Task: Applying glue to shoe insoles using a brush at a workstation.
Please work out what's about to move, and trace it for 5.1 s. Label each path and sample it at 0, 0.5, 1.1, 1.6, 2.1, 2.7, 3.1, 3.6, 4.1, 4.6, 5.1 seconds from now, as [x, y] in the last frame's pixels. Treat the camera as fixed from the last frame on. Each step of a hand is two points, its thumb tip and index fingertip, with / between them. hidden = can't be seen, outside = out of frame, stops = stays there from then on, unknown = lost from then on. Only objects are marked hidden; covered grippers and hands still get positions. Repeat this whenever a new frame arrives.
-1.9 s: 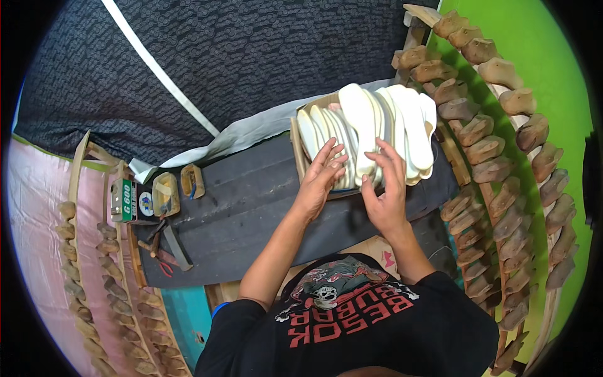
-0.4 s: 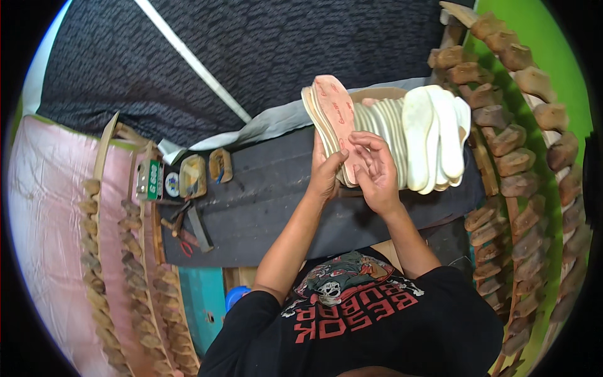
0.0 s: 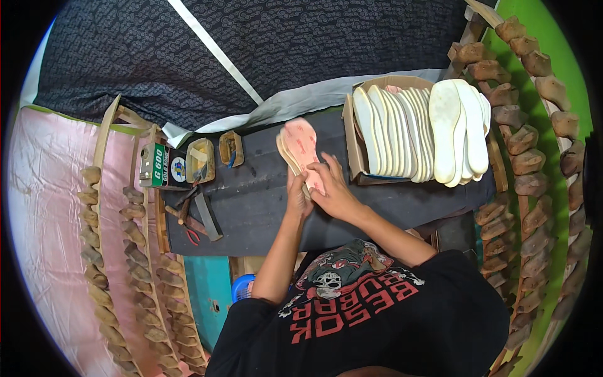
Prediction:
pink insole with red print: [304, 153] [343, 160] [340, 162] [324, 168] [301, 195] [315, 200] [280, 200] [257, 206] [257, 200] stops
plain tan insole: [292, 156] [330, 159] [334, 161] stops
small stack of tan insoles: [286, 158] [323, 159] hidden hidden hidden hidden [314, 166] stops
blue-handled glue brush: [232, 156] [232, 156] [232, 156] [232, 156] [232, 156] [232, 156] [232, 156] [236, 158] [236, 155] [236, 146] [235, 176]
left hand: [307, 173]/[300, 152] [342, 175]/[340, 166] [336, 163]/[328, 151] [320, 168]/[309, 155] [304, 201]/[284, 180] [297, 191]/[318, 188] [263, 195]/[284, 187] [243, 204]/[261, 193] [243, 197]/[261, 187] [247, 194]/[265, 191] [250, 196]/[267, 197]
right hand: [316, 189]/[315, 168] [338, 204]/[344, 172] [340, 208]/[341, 184] [330, 214]/[331, 193] [313, 227]/[317, 198] [315, 178]/[326, 158] [283, 176]/[286, 156] [240, 163]/[239, 155] [244, 157]/[245, 151] [247, 143]/[247, 139] [245, 180]/[248, 172]

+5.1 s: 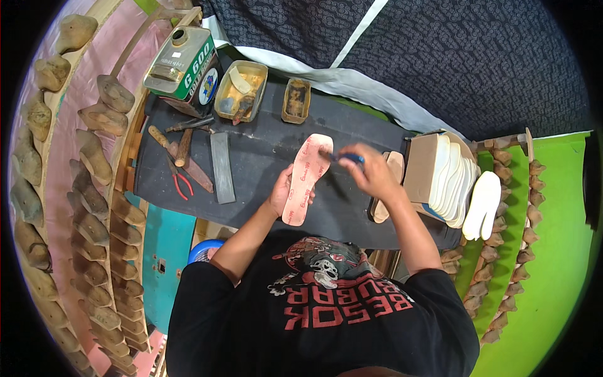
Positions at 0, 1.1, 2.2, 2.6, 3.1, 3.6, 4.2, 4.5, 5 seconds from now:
pink insole with red print: [304, 178] [310, 184] [316, 190] [307, 181] [327, 183] [341, 190] [362, 204] [366, 205] [383, 219]
blue-handled glue brush: [343, 156] [353, 153] [357, 167] [315, 206] [349, 178] [375, 187] [406, 209] [400, 247] [434, 212]
left hand: [291, 166]/[313, 176] [294, 169]/[317, 183] [299, 175]/[322, 191] [289, 167]/[312, 173] [310, 167]/[335, 175] [323, 175]/[348, 179] [345, 193]/[368, 190] [351, 197]/[374, 187] [372, 208]/[394, 202]
right hand: [342, 164]/[345, 155] [351, 160]/[355, 153] [352, 170]/[356, 160] [312, 215]/[313, 202] [345, 187]/[348, 176] [366, 194]/[371, 183] [394, 215]/[399, 205] [387, 254]/[391, 244] [424, 213]/[428, 205]

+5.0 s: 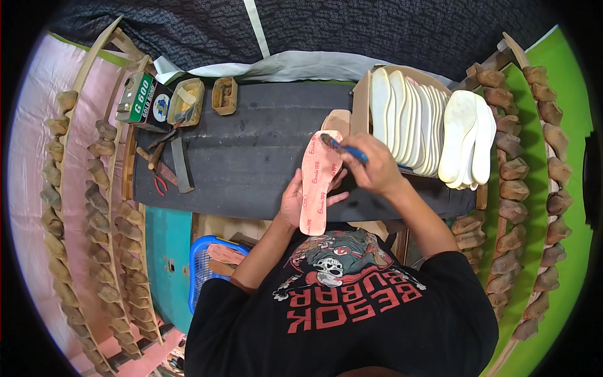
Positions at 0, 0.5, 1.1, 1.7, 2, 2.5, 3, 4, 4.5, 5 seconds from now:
pink insole with red print: [318, 180] [317, 174] [287, 168] [276, 172] [273, 172] [264, 165] [253, 147] [255, 143] [253, 143] [247, 152]
blue-handled glue brush: [345, 148] [343, 152] [295, 182] [304, 126] [290, 117] [269, 128] [270, 119] [256, 133] [253, 130] [239, 144]
left hand: [299, 168]/[330, 158] [296, 162]/[326, 153] [267, 156]/[296, 149] [256, 157]/[284, 153] [252, 159]/[280, 157] [245, 153]/[270, 150] [233, 136]/[260, 130] [233, 131]/[260, 125] [231, 132]/[258, 126] [228, 144]/[249, 134]
right hand: [344, 156]/[346, 144] [341, 159]/[344, 148] [288, 196]/[287, 182] [293, 130]/[296, 120] [275, 118]/[279, 111] [249, 129]/[256, 122] [252, 119]/[256, 114] [239, 134]/[241, 129] [239, 137]/[240, 124] [225, 145]/[228, 138]

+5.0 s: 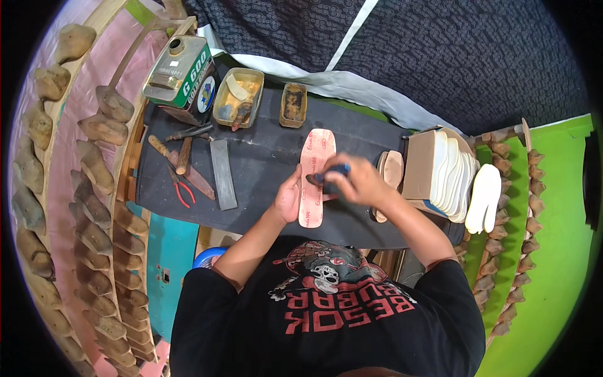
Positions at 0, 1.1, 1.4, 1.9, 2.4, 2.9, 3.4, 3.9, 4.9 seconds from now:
pink insole with red print: [315, 176] [292, 181] [280, 182] [296, 218] [279, 262] [243, 292] [233, 277] [228, 284] hidden
blue-handled glue brush: [329, 174] [302, 113] [302, 118] [296, 114] stops
left hand: [299, 166]/[322, 159] [272, 177]/[298, 170] [260, 178]/[282, 163] [281, 227]/[284, 208] [270, 273]/[267, 258] [236, 305]/[228, 298] [221, 287]/[227, 276] [226, 288]/[228, 282] [339, 224]/[340, 206]
right hand: [328, 178]/[330, 170] [298, 121]/[295, 111] [308, 131]/[307, 111] [305, 215]/[294, 196] [284, 255]/[271, 242] [246, 294]/[238, 288] [233, 283]/[226, 278] [245, 287]/[241, 282] [339, 230]/[337, 218]

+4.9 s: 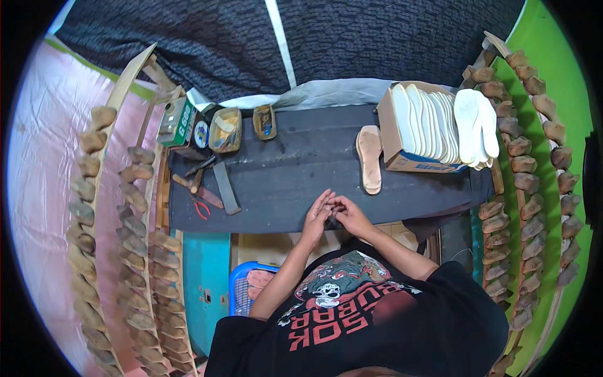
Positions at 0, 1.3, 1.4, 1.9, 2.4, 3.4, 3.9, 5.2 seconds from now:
plain tan insole: [370, 158] [364, 157] [364, 159] [361, 177] [339, 180] [268, 178] [270, 172] [305, 173]
blue-handled glue brush: [267, 125] [267, 125] [267, 125] [267, 125] [267, 125] [271, 126] [273, 120] [319, 157]
left hand: [329, 206]/[329, 191] [357, 159]/[353, 144] [358, 164]/[356, 147] [353, 172]/[367, 171] [315, 178]/[346, 178] [259, 174]/[284, 171] [261, 166]/[286, 164] [290, 163]/[322, 169]
right hand: [334, 214]/[329, 203] [360, 190]/[370, 160] [360, 180]/[375, 156] [366, 151]/[366, 143] [339, 132]/[331, 144] [270, 130]/[268, 123] [272, 124]/[271, 118] [321, 161]/[319, 152]

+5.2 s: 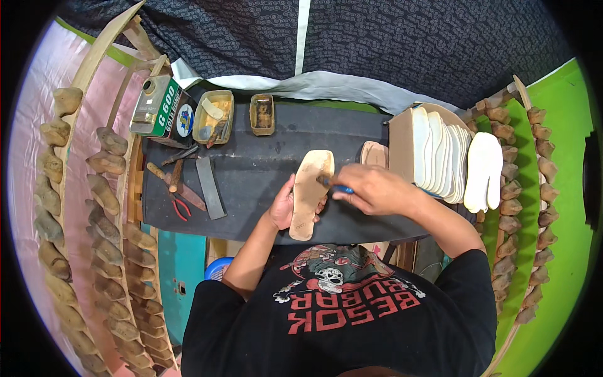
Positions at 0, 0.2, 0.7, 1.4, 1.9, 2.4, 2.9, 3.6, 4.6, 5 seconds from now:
plain tan insole: [310, 192] [318, 194] [333, 201] [314, 200] [304, 195] [306, 196] [311, 192] [328, 195] [334, 203] [335, 211]
blue-handled glue brush: [335, 187] [350, 169] [363, 165] [328, 179] [307, 186] [304, 189] [342, 192] [377, 159] [378, 161] [377, 178]
left hand: [290, 173]/[325, 185] [300, 175]/[335, 187] [313, 182]/[349, 191] [300, 180]/[332, 194] [283, 171]/[321, 194] [288, 173]/[323, 192] [288, 169]/[330, 186] [306, 173]/[345, 182] [313, 181]/[349, 192] [318, 189]/[352, 199]
right hand: [338, 194]/[336, 181] [351, 183]/[352, 171] [364, 180]/[365, 169] [328, 184]/[332, 174] [308, 190]/[311, 179] [307, 197]/[309, 184] [343, 196]/[345, 185] [375, 170]/[379, 161] [376, 170]/[378, 160] [375, 191]/[377, 176]

